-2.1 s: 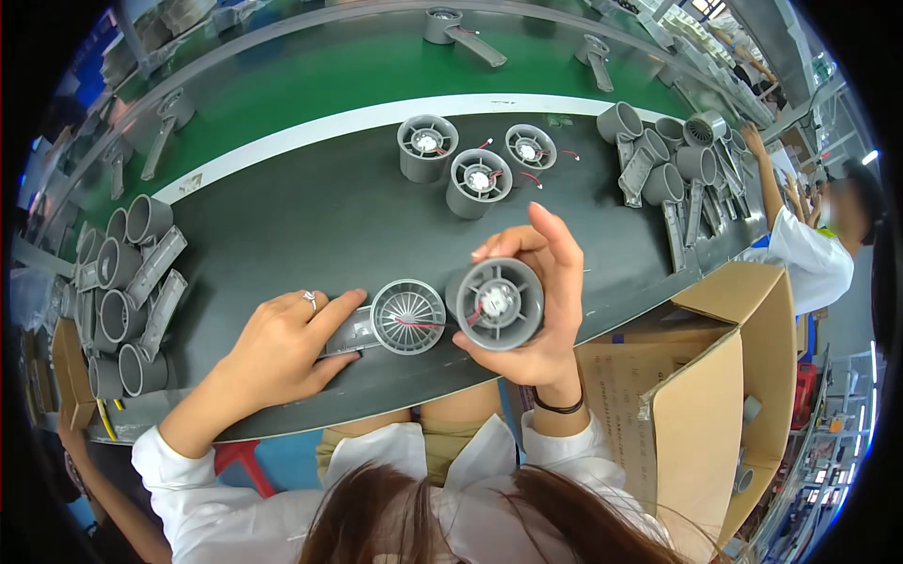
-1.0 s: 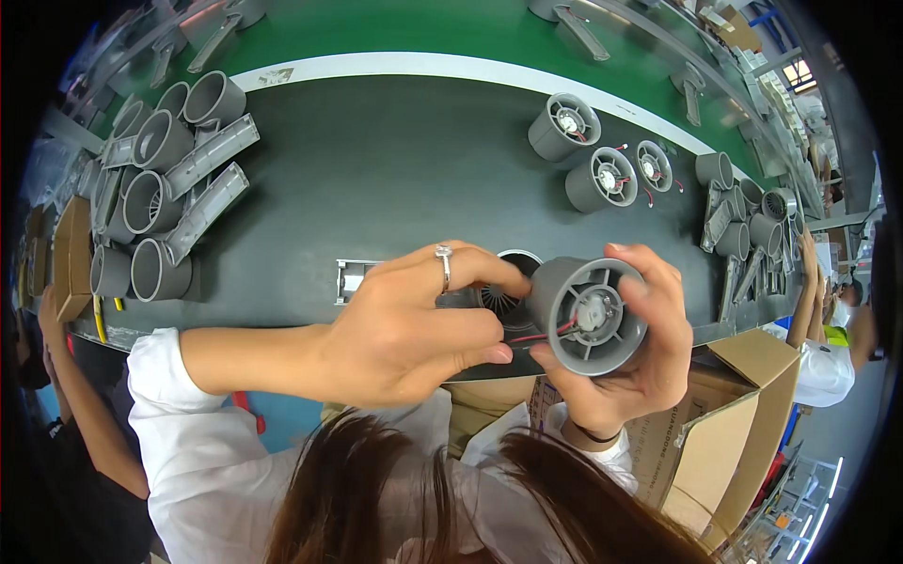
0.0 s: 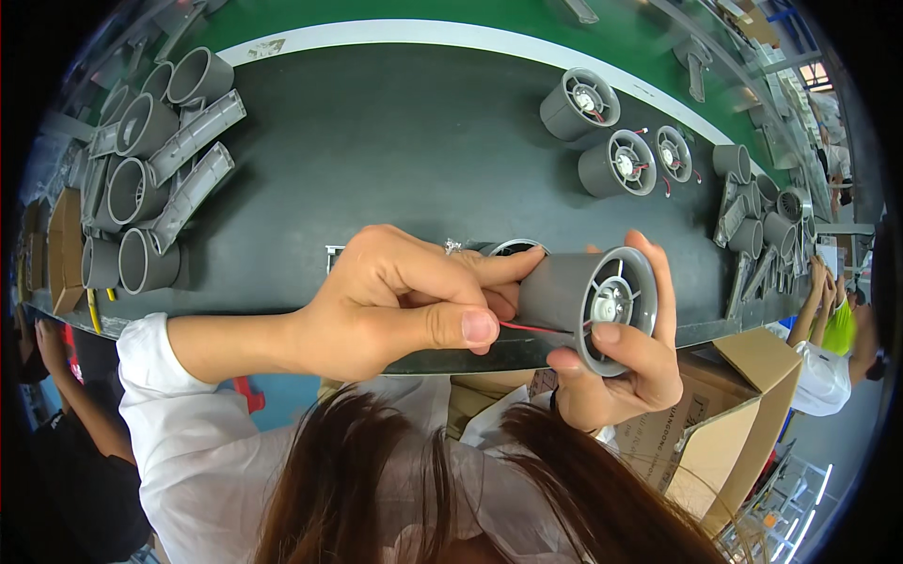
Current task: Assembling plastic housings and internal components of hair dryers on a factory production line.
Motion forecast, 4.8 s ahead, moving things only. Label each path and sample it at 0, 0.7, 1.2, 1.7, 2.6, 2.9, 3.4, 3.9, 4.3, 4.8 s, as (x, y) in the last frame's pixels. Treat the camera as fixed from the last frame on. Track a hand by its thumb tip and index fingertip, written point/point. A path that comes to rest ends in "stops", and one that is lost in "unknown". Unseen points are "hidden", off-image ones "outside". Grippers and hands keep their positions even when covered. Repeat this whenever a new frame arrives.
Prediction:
gray hair dryer housing: (505, 254) (505, 254) (500, 279) (512, 281) (520, 278) (522, 271) (524, 263) (513, 240) (499, 316) (494, 291)
gray cylindrical motor unit with red wire: (590, 306) (570, 296) (602, 291) (561, 349) (530, 365) (516, 351) (514, 341) (549, 286) (530, 257) (527, 265)
left hand: (492, 327)/(491, 343) (483, 358)/(460, 347) (431, 299)/(468, 223) (451, 300)/(461, 265) (466, 310)/(479, 291) (460, 302)/(470, 286) (465, 294)/(468, 285) (442, 264)/(442, 245) (454, 276)/(460, 261) (433, 262)/(444, 244)
right hand: (519, 348)/(599, 318) (567, 329)/(569, 317) (592, 301)/(588, 284) (583, 334)/(578, 330) (542, 329)/(539, 334) (528, 317)/(524, 310) (530, 303)/(531, 299) (522, 271)/(567, 240) (500, 273)/(537, 238) (527, 328)/(579, 264)

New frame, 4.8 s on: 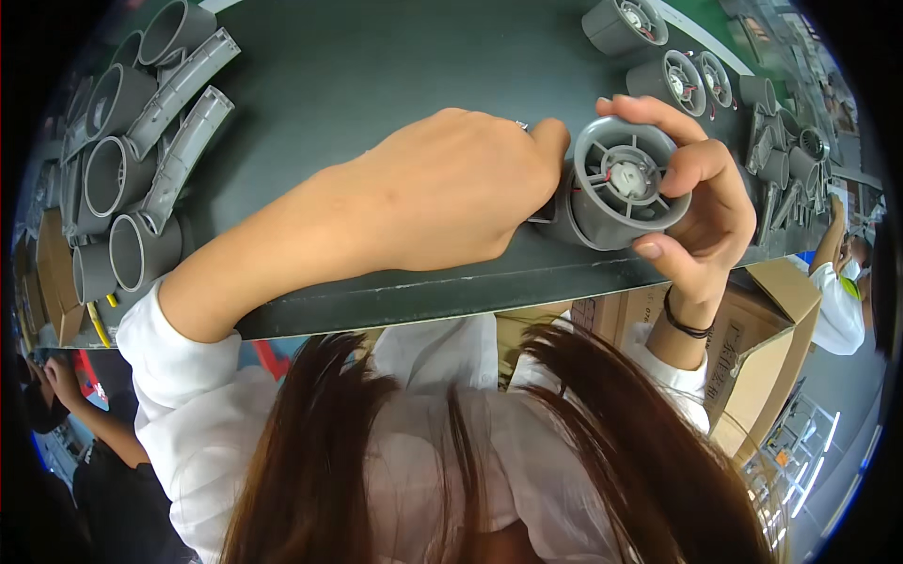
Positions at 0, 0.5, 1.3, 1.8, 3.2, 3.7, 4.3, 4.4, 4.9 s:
gray hair dryer housing: (567, 214) (563, 197) (569, 210) (597, 218) (587, 209) (578, 211) (581, 238) (581, 236) (570, 223)
gray cylindrical motor unit with red wire: (625, 183) (626, 180) (621, 208) (639, 215) (625, 216) (624, 226) (622, 279) (624, 276) (610, 237)
left hand: (496, 186)/(507, 165) (510, 187)/(517, 160) (502, 208)/(511, 185) (509, 228)/(512, 211) (515, 259)/(510, 249) (508, 270)/(509, 258) (495, 287)/(486, 283) (498, 282)/(487, 282) (496, 270)/(484, 272)
right hand: (637, 251)/(673, 183) (601, 252)/(666, 213) (622, 254)/(663, 228) (580, 284)/(658, 231) (579, 283)/(649, 230) (587, 298)/(663, 225) (557, 334)/(642, 220) (560, 335)/(638, 215) (559, 302)/(613, 160)

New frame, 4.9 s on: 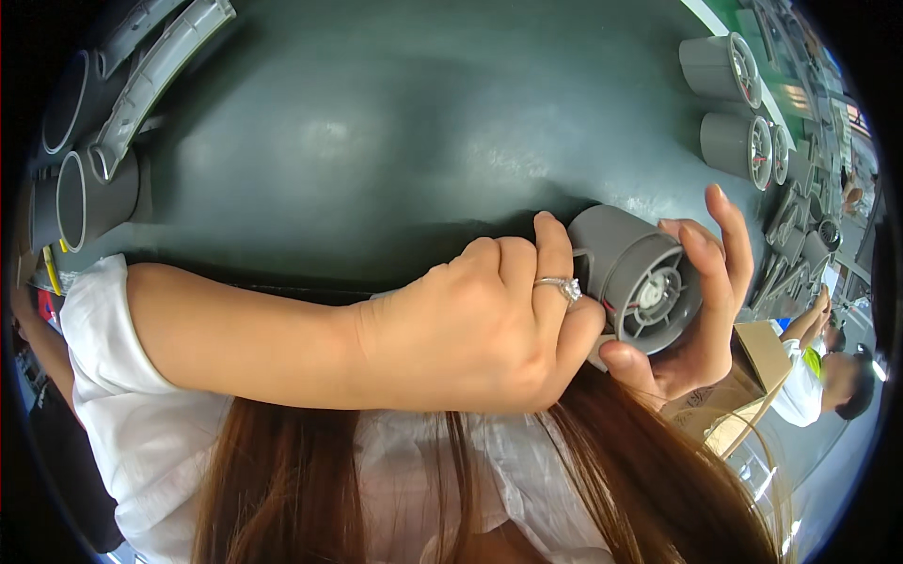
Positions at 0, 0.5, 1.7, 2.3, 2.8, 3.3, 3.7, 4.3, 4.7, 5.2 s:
gray hair dryer housing: (601, 254) (591, 241) (565, 244) (582, 1) hidden hidden hidden hidden hidden hidden
gray cylindrical motor unit with red wire: (649, 293) (634, 279) (612, 269) outside hidden hidden hidden hidden hidden hidden
bunch of gray hair dryer housings: (787, 214) (787, 214) (787, 214) (787, 214) (787, 214) (790, 205) (783, 200) (793, 201) (796, 202) (833, 227)
gray hair dryer housing: hidden hidden hidden (812, 261) (812, 261) (812, 261) (804, 244) (810, 239) (814, 241) (832, 249)
left hand: (514, 293)/(503, 296) (508, 295)/(527, 262) (474, 312)/(489, 302) (507, 65)/(487, 30) unknown
right hand: (583, 356)/(685, 218) (590, 335)/(668, 195) (582, 305)/(639, 196) (557, 255)/(672, 181) (714, 276)/(760, 278) (782, 264)/(793, 308) (771, 230)/(782, 252) (774, 239)/(790, 247) (777, 242)/(795, 250) (790, 273)/(811, 256)

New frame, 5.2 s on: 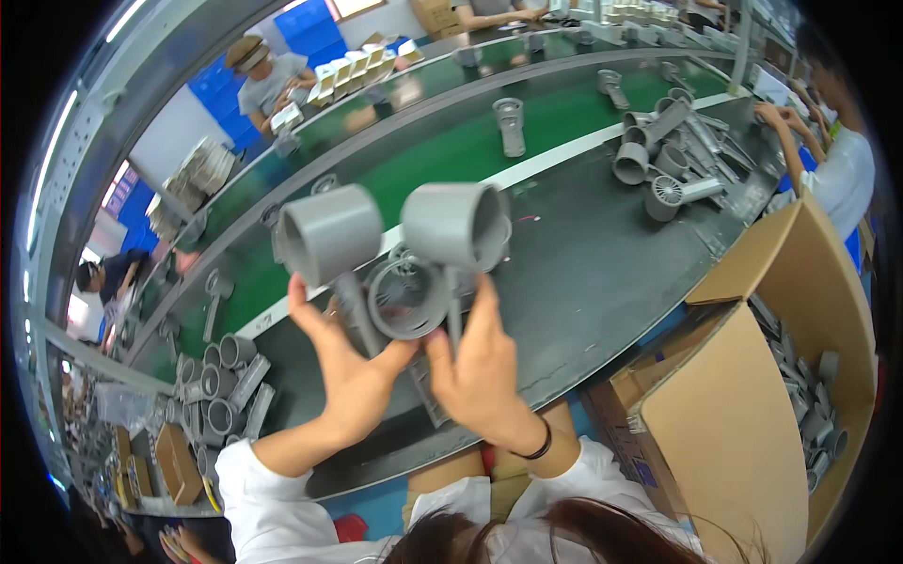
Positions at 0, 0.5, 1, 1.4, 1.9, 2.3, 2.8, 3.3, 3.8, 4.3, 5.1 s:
bunch of gray hair dryer housings: (378, 289) (343, 346) (339, 338) (347, 335) stops
gray hair dryer housing: (454, 251) (388, 304) (387, 302) (456, 329) (409, 348) (389, 368) (412, 384) (414, 401) (420, 402) (411, 400) (402, 404)
gray cylindrical motor unit with red wire: (456, 274) (456, 274) (456, 274) (456, 274) (456, 274) (456, 274) (456, 274) (459, 306) (469, 335) (489, 330) (437, 359)
left hand: (416, 332)/(310, 270) (358, 368)/(306, 319) (347, 349)/(307, 308) (383, 398)/(372, 377) (431, 414)/(420, 373) (408, 414)/(395, 380) (417, 439)/(408, 396) (406, 436)/(404, 403) (409, 433)/(408, 405) (413, 435)/(401, 403) (416, 426)/(404, 403)
right hand: (435, 329)/(483, 269) (378, 374)/(389, 350) (378, 364)/(382, 346) (438, 393)/(464, 375) (424, 423)/(437, 362) (409, 445)/(398, 389) (469, 295)/(458, 258) (467, 312)/(452, 290) (501, 333)/(472, 311) (498, 357)/(471, 303) (463, 392)/(424, 392)

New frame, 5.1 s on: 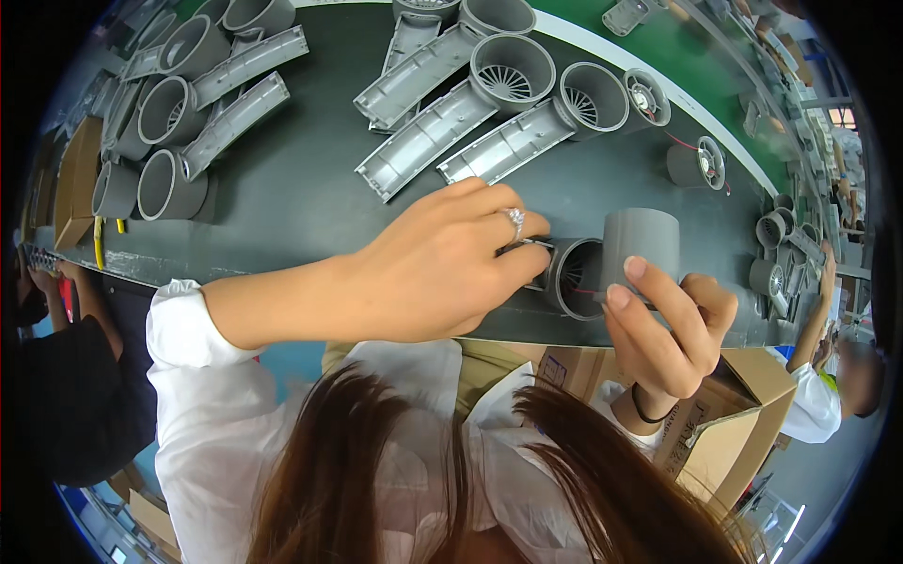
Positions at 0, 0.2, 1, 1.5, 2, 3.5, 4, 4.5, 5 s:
gray hair dryer housing: (567, 275) (563, 276) (565, 277) (574, 285) (554, 263) (543, 250) stops
gray cylindrical motor unit with red wire: (641, 254) (625, 250) (636, 257) (630, 260) (601, 229) (577, 279) stops
left hand: (507, 286)/(531, 255) (513, 270)/(535, 253) (524, 273)/(532, 255) (508, 274)/(523, 259) (505, 249)/(509, 229) (488, 263)/(493, 240) (495, 263)/(498, 240) stops
right hand: (614, 301)/(612, 287) (611, 300)/(608, 287) (612, 288)/(623, 293) (608, 280)/(641, 239) (593, 234)/(603, 162) (524, 281)/(601, 212) (528, 291)/(567, 254) (533, 307)/(575, 283) (546, 284)/(571, 261)

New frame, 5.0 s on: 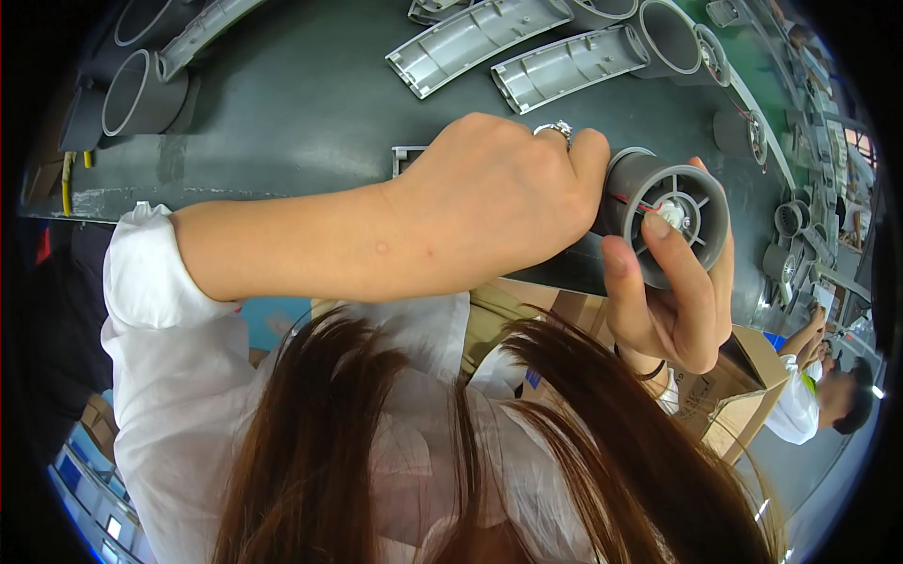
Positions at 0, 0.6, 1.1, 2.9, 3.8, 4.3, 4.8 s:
gray cylindrical motor unit with red wire: (667, 219) (669, 216) (663, 205) (655, 210) (663, 198) (661, 184) (659, 181)
left hand: (549, 191)/(555, 165) (546, 190)/(558, 165) (539, 189)/(544, 161) (550, 216)/(555, 178) (542, 221)/(538, 197) (560, 174)/(557, 166) (554, 184)/(541, 154)
right hand: (614, 223)/(656, 199) (606, 224)/(660, 189) (597, 220)/(711, 153) (597, 257)/(667, 149) (611, 255)/(688, 122) (671, 244)/(676, 108) (594, 239)/(650, 123)

